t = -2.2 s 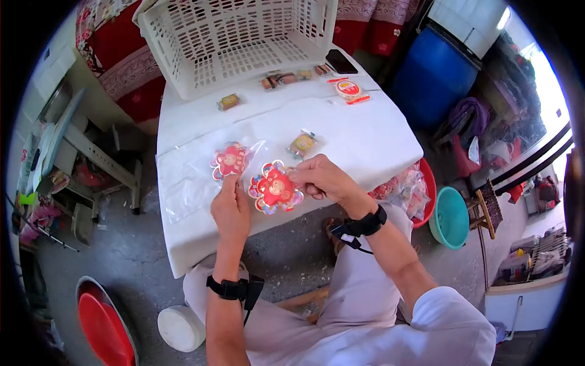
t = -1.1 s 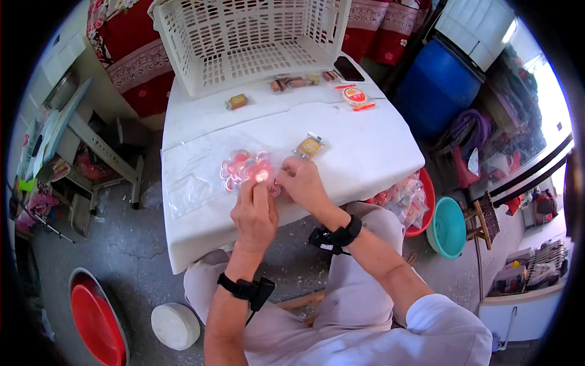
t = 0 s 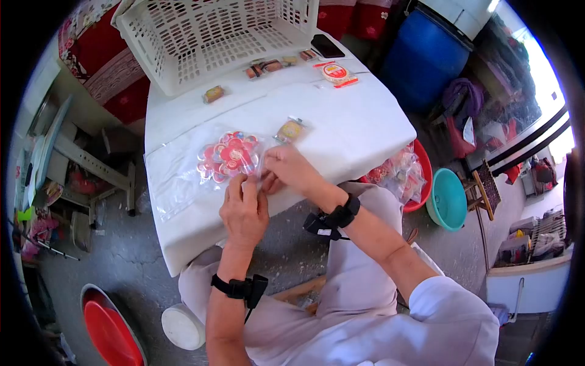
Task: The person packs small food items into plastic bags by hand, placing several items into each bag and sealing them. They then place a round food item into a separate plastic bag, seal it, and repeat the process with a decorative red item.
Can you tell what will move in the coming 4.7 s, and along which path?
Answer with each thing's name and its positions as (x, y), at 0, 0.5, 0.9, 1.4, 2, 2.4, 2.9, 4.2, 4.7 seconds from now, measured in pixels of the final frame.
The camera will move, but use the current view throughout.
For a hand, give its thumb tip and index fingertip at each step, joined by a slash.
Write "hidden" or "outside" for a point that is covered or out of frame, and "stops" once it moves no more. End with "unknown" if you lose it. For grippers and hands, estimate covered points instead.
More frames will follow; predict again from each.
red flower-shaped candy pack: (237, 154) (244, 161) (263, 176) (430, 170) (410, 164) hidden hidden hidden hidden
red flower-shaped candy pack: (215, 162) (219, 165) (237, 179) (405, 169) (391, 168) hidden hidden hidden hidden
clear plastic bag: (229, 158) (236, 161) (252, 179) (422, 178) (402, 171) stops
clear plastic bag: (174, 190) (174, 190) (174, 190) (174, 190) (174, 190) (180, 176) (193, 168) (201, 167) (212, 161)
left hand: (260, 188)/(254, 178) (260, 199)/(256, 192) (276, 208)/(274, 204) (238, 197)/(229, 185) (183, 190)/(168, 178) (196, 195)/(183, 188) (216, 193)/(206, 191) (224, 188)/(221, 180) (212, 185)/(211, 179)
right hand: (266, 157)/(264, 167) (278, 143)/(288, 155) (284, 166)/(276, 188) (443, 185)/(436, 184) (419, 171)/(411, 173) (325, 109)/(313, 109) (236, 163)/(234, 156) (236, 163)/(242, 162) (247, 154)/(246, 141)

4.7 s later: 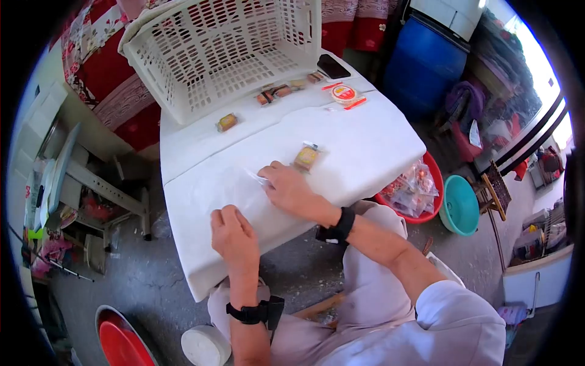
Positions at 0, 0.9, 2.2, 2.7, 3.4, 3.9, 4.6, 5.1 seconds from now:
clear plastic bag: (233, 190) (215, 191) (231, 187) (229, 186) (221, 187) (237, 188) (226, 194) (216, 198)
small wrapped yellow candy: (227, 122) (228, 128) (263, 192) (249, 189) (215, 174) (217, 175) (214, 178) (213, 179)
wrapped yellow square candy: (306, 156) (306, 156) (306, 156) (306, 156) (306, 156) (305, 159) (275, 194) (254, 193)
left hand: (235, 214)/(235, 209) (251, 218)/(250, 214) (254, 207)/(250, 192) (249, 209)/(242, 190) (247, 215)/(239, 195) (250, 215)/(248, 208) stops
right hand: (266, 181)/(264, 169) (235, 129)/(236, 118) (269, 202)/(270, 185) (273, 209)/(268, 203) (245, 199)/(234, 180) (304, 158)/(309, 138) (283, 178)/(284, 178) (265, 185)/(265, 187)

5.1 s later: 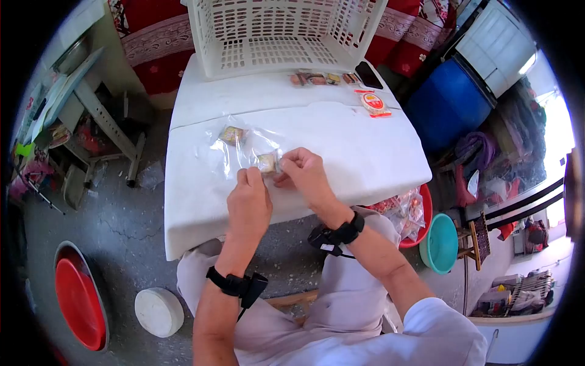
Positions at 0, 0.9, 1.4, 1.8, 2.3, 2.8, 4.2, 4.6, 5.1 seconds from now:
clear plastic bag: (240, 148) (231, 148) (234, 149) (239, 148) (232, 148) (239, 151) (229, 152) stops
small wrapped yellow candy: (231, 135) (228, 127) (223, 129) (220, 129) (220, 128) (222, 131) (215, 132) stops
wrapped yellow square candy: (266, 163) (221, 149) (211, 148) (213, 150) (212, 150) (215, 151) (209, 153) stops
wrapped pink sushi candy with black band: (305, 78) (305, 78) (305, 78) (301, 80) (294, 83) (271, 170) (237, 141) stops
wrapped sushi candy with yellow base: (298, 80) (298, 80) (298, 80) (298, 80) (298, 80) (298, 80) (298, 80) (283, 81) (291, 110)
left hand: (260, 182)/(256, 176) (250, 192)/(246, 176) (244, 193)/(240, 172) (253, 192)/(253, 179) (250, 185)/(249, 173) (256, 183)/(255, 176) (249, 192)/(245, 176) (252, 193)/(249, 179) (253, 190)/(250, 185)
right hand: (281, 158)/(279, 161) (241, 177)/(228, 159) (272, 189)/(262, 179) (308, 69)/(307, 61) (292, 76)/(297, 81) (273, 164)/(282, 158) (263, 175)/(268, 169) (280, 80)/(288, 75) (296, 97)/(298, 88)

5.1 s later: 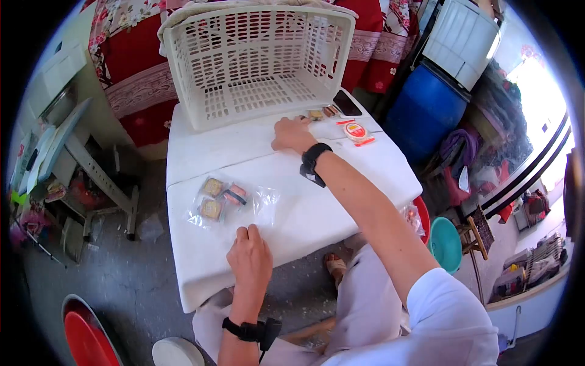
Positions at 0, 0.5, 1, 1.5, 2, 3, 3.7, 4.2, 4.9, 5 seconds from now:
clear plastic bag: (233, 202) (233, 205) (230, 209) (227, 208) (220, 210) (228, 207) (226, 213) stops
small wrapped yellow candy: (213, 188) (212, 190) (211, 193) (210, 194) (208, 193) (211, 189) (211, 195) (211, 196) (207, 197) (206, 198)
wrapped yellow square candy: (210, 209) (211, 211) (209, 214) (209, 214) (198, 212) (200, 208) (200, 214) stops
wrapped pink sushi candy with black band: (235, 195) (234, 202) (233, 208) (230, 209) (227, 208) (234, 196) (232, 211) (233, 212) hidden hidden
wrapped sushi candy with yellow base: (281, 155) (301, 202) (270, 224) (245, 217) (223, 218) (222, 220) (223, 224) (220, 224) (218, 229) (218, 229)
wrapped sushi candy with yellow base: (303, 119) (303, 119) (303, 119) (303, 119) (303, 119) (297, 121) (284, 224) (264, 231) (221, 199) (220, 202)
left hand: (258, 238)/(255, 234) (254, 233)/(252, 225) (251, 228)/(246, 228) (256, 231)/(251, 230) (251, 235)/(244, 231) (253, 241)/(249, 232) (247, 231)/(245, 224) (246, 228)/(242, 222) (249, 233)/(246, 222) (249, 234)/(247, 222)
right hand: (283, 140)/(283, 131) (300, 197)/(295, 198) (272, 214)/(277, 217) (251, 217)/(252, 220) (246, 214)/(241, 214) (295, 126)/(300, 122) (294, 214)/(286, 213) (276, 222)/(275, 222) (251, 212)/(243, 208) (249, 217)/(238, 208)

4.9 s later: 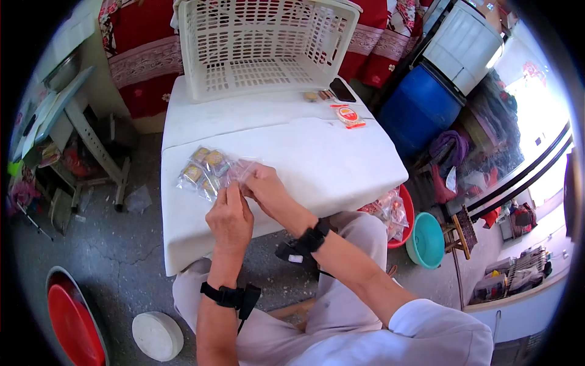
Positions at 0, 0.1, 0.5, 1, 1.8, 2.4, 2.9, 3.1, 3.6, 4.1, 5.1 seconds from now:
clear plastic bag: (216, 174) (216, 174) (219, 172) (218, 173) (218, 173) (220, 174) (218, 175) (216, 175) (213, 177) (233, 176) (420, 203)
wrapped yellow square candy: (192, 173) (191, 173) (194, 171) (194, 168) (193, 175) (192, 175) (189, 176) (188, 176) (188, 175) (212, 176) hidden
wrapped sushi candy with yellow base: (215, 160) (214, 160) (216, 151) (216, 144) (214, 156) (214, 158) (207, 160) (205, 160) (202, 159) (233, 162) (424, 185)
wrapped yellow and pink sushi candy: (311, 96) (311, 96) (311, 96) (303, 115) (283, 165) (261, 195) (256, 202) (249, 198) (207, 182) (235, 184) (423, 198)
left hand: (239, 193)/(237, 181) (239, 193)/(237, 181) (236, 195)/(235, 185) (242, 195)/(242, 189) (241, 194)/(239, 189) (238, 191)/(236, 188) (242, 195)/(238, 193) (240, 196)/(237, 190) (244, 203)/(237, 187) (249, 209)/(250, 194) (298, 223)/(292, 201)
right hand: (242, 176)/(235, 172) (240, 179)/(230, 171) (273, 150)/(270, 155) (300, 98)/(305, 95) (293, 164)/(277, 167) (264, 202)/(258, 182) (258, 204)/(265, 191) (256, 189)/(256, 188) (255, 178)/(251, 179) (274, 163)/(272, 169) (443, 204)/(434, 192)

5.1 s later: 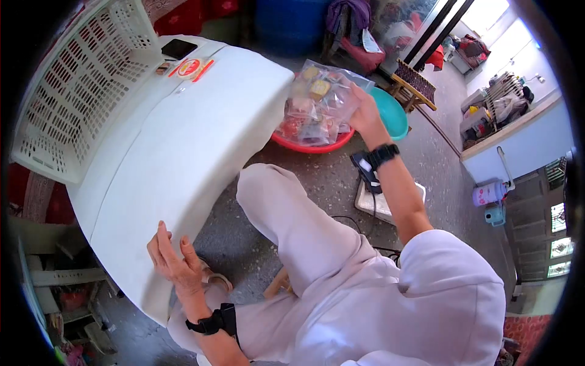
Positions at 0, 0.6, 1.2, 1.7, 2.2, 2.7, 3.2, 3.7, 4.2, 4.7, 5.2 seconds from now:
clear plastic bag: (324, 94) (313, 110) stops
wrapped reddish striped sushi candy: (163, 68) (163, 68) (163, 68) (163, 68) (163, 68) (163, 68) (163, 68) (163, 68) (147, 96) (156, 153) (156, 153)
round rice cracker in red-edged wrapper: (190, 69) (190, 69) (190, 69) (190, 69) (190, 69) (190, 69) (188, 65) (158, 172) stops
left hand: (183, 233)/(163, 220) (185, 217)/(175, 206) (234, 287)/(226, 283) (243, 315)/(241, 315) (241, 320)/(239, 320) (161, 269)/(159, 266) (155, 219)/(135, 213) (157, 223)/(136, 215) (157, 222)/(135, 214) (154, 220)/(134, 213) (153, 219)/(134, 212)
right hand: (352, 78)/(333, 71) (339, 152)/(335, 158) (331, 123)/(293, 100) unknown

